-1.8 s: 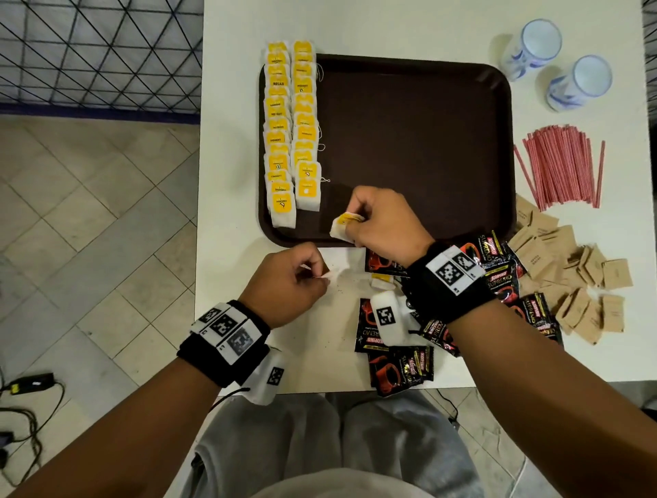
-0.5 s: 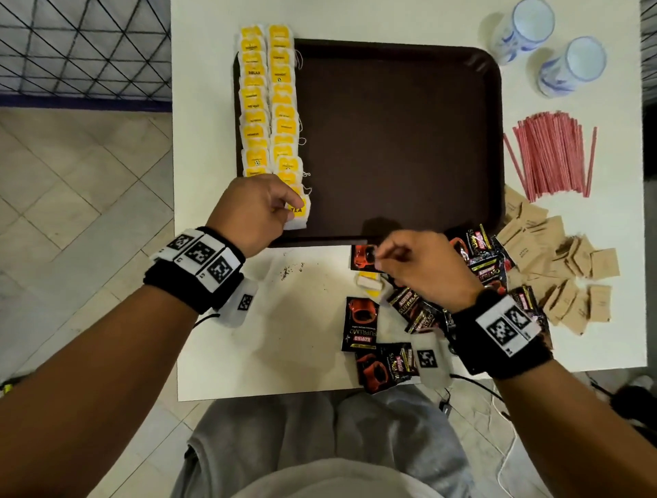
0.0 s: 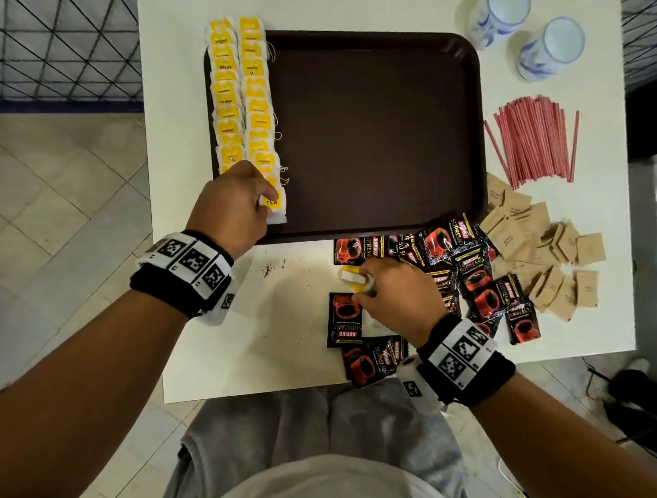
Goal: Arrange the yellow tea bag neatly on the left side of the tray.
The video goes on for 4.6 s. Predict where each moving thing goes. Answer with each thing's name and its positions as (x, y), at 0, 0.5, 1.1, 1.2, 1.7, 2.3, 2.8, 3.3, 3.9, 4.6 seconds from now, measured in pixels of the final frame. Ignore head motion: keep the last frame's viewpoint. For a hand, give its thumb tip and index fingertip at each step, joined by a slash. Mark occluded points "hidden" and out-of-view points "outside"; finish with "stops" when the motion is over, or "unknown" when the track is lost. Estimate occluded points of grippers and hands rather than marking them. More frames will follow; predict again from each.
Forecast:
yellow tea bag: (352, 276) (339, 278) (325, 270) (324, 271) (320, 279) (298, 280) (263, 249) (245, 215) (246, 212) (248, 217)
yellow tea bag: hidden (350, 275) (349, 280) (349, 281) (347, 273) (347, 271) (347, 270) (341, 269) (359, 252) (301, 215)
left hand: (263, 210)/(271, 199) (332, 277)/(343, 271) (314, 286)/(320, 283) (319, 284)/(316, 280) (321, 288)/(323, 276) (306, 292)/(302, 282) (273, 251)/(272, 246) (247, 215)/(250, 205) (246, 210)/(250, 201) (248, 215)/(256, 207)
right hand: (352, 291)/(363, 277) (358, 297)/(360, 285) (361, 287)/(358, 288) (363, 286)/(356, 285) (348, 282)/(355, 278) (347, 271)/(346, 272) (347, 278)/(348, 266) (361, 263)/(350, 252) (364, 248)/(378, 254) (306, 210)/(307, 211)

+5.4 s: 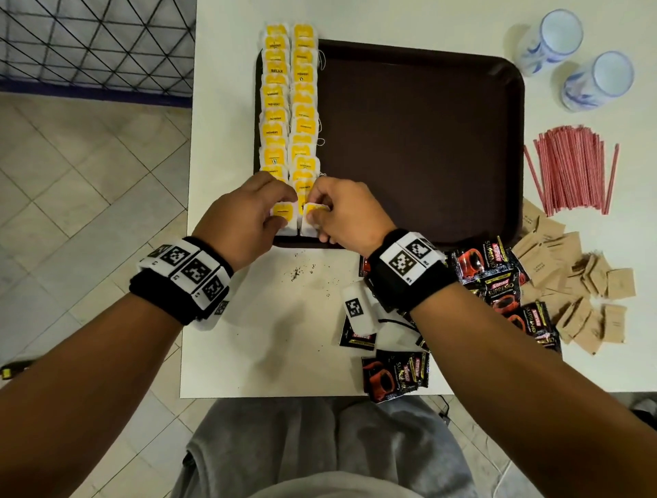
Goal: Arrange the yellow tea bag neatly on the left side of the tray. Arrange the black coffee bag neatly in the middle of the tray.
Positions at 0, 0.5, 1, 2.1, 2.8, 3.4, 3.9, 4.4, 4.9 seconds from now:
black coffee sachet: (354, 336) (354, 336) (354, 336) (395, 273) (362, 133) (373, 69) (343, 32) (343, 29) (340, 27)
black coffee sachet: (481, 259) (481, 259) (483, 257) (509, 243) (431, 172) (376, 114) (366, 103) (353, 90) (343, 81)
left hand: (282, 220)/(292, 202) (279, 231)/(281, 222) (369, 283)/(369, 272) (369, 264)/(391, 256) (334, 126)/(359, 109) (346, 102)/(376, 51) (335, 43)/(350, 13) (338, 10)/(343, 7) (334, 10)/(344, 6)
right hand: (313, 213)/(311, 209) (300, 225)/(306, 207) (466, 255)/(492, 244) (511, 244)/(506, 236) (439, 170)/(442, 165) (387, 114)/(392, 108) (375, 98)/(374, 86) (367, 81)/(374, 75) (361, 63)/(362, 60)

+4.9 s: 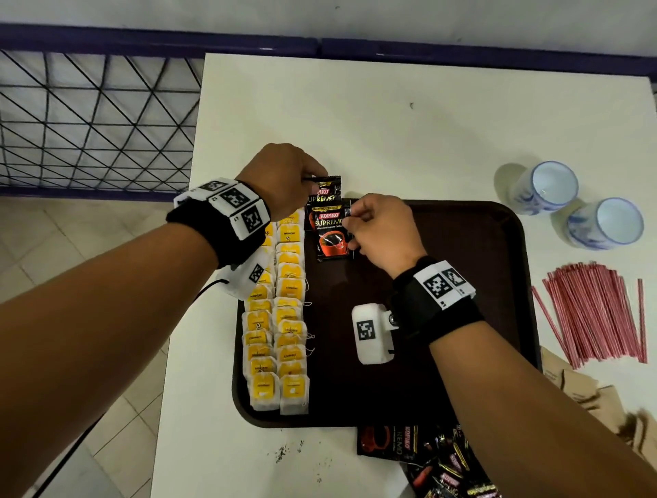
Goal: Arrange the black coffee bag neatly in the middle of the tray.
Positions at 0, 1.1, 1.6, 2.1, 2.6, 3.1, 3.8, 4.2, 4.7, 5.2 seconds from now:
black coffee sachet: (331, 232) (321, 223) (320, 211) stops
black coffee sachet: (387, 442) (387, 442) (387, 442) (387, 442) (393, 437) (369, 452) (348, 442) (342, 402) (315, 321) (304, 257)
black coffee sachet: hidden hidden hidden hidden hidden hidden hidden hidden outside (415, 470)
left hand: (317, 179)/(328, 172) (304, 176)/(315, 174) (286, 180)/(299, 165) (370, 442)/(368, 423) (372, 468)/(383, 443) (362, 495)/(355, 436) (353, 466)/(360, 441) (340, 406)/(353, 388) (307, 335)/(323, 285) (304, 262)/(321, 225)
right hand: (348, 218)/(348, 218) (335, 207)/(338, 212) (363, 224)/(365, 226) (426, 414)/(427, 407) (431, 497)/(432, 458) outside/(418, 468) outside/(404, 484) outside/(401, 485) outside/(408, 490) (412, 483)/(404, 464)

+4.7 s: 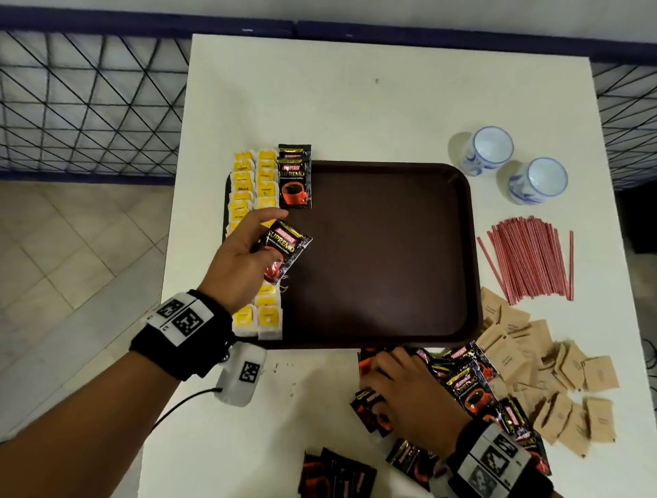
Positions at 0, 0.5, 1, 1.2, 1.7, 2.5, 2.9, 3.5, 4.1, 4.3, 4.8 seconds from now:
black coffee sachet: (282, 249) (275, 198) (278, 193) (280, 196) (294, 202) (302, 174) (300, 177) (296, 177) stops
black coffee sachet: (370, 409) (367, 373) (379, 347) (384, 340) (367, 258) (308, 206) (305, 207) (297, 206) stops
left hand: (276, 260)/(288, 216) (275, 203)/(288, 169) (273, 196)/(291, 171) (272, 189)/(291, 172) (287, 180)/(294, 174) (285, 165)/(291, 162) (280, 164)/(288, 163) (276, 166)/(284, 164) (269, 158)/(277, 146) (268, 152)/(274, 137) (317, 382)/(321, 372)
right hand: (377, 424)/(365, 396) (363, 381)/(357, 368) (384, 353)/(391, 350) (388, 345)/(390, 330) (375, 266)/(378, 263) (319, 201)/(320, 182) (313, 202)/(315, 192) (307, 198)/(305, 191) (309, 195)/(304, 188) (309, 187)/(307, 181) (368, 335)/(363, 321)

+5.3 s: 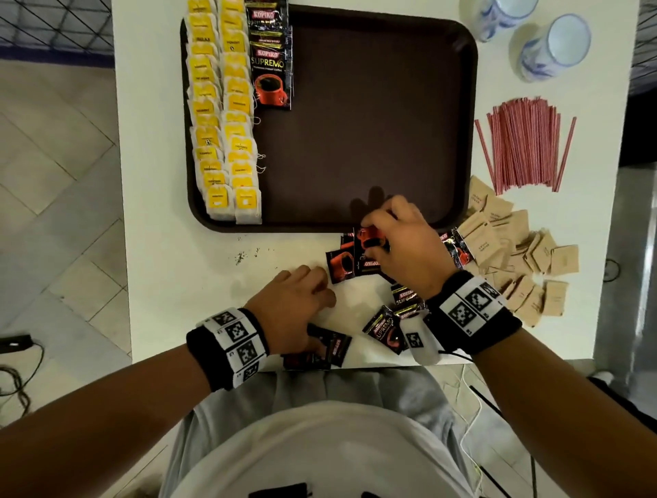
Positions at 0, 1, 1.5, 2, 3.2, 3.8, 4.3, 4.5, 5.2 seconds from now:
black coffee sachet: hidden hidden (318, 243) (261, 111) (273, 73) (270, 68) stops
black coffee sachet: (371, 249) (393, 226) (380, 202) (326, 135) (277, 113) (271, 106) stops
left hand: (324, 351)/(330, 305) (312, 338)/(321, 317) (319, 242)/(317, 253) (256, 113)/(258, 91) (258, 71)/(276, 65) (251, 66)/(268, 64) (246, 61)/(260, 56) (246, 58)/(258, 54) (312, 226)/(309, 220)
right hand: (370, 255)/(366, 225) (392, 222)/(395, 209) (385, 202)/(387, 190) (338, 139)/(343, 129) (297, 115)/(298, 110) (287, 105)/(294, 96) (286, 99)/(295, 81) (286, 98)/(295, 80) (360, 237)/(360, 224)

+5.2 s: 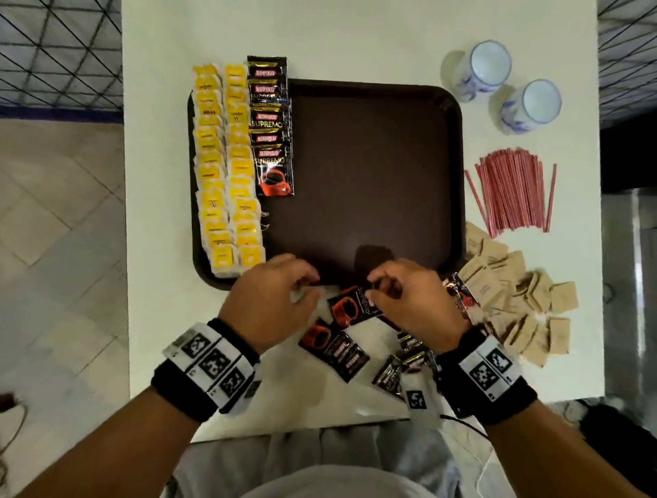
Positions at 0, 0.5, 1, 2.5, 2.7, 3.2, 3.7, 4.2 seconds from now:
black coffee sachet: (331, 346) (341, 361) (340, 354) (298, 256) (274, 234) (277, 198) (275, 192) (277, 175)
black coffee sachet: (353, 306) (348, 313) (363, 305) (348, 257) (341, 251) (315, 235) (298, 222) (284, 212)
left hand: (320, 287)/(317, 281) (334, 371)/(327, 329) (324, 360)/(329, 350) (295, 247)/(294, 238) (283, 220)/(289, 208) (277, 177)/(278, 170) (274, 174)/(284, 167) (270, 168)/(279, 162)
right hand: (367, 293)/(366, 280) (364, 327)/(342, 291) (376, 321)/(361, 305) (361, 258)/(346, 235) (346, 245)/(352, 236) (329, 216)/(323, 213) (309, 205)/(310, 198) (295, 193)/(298, 189)

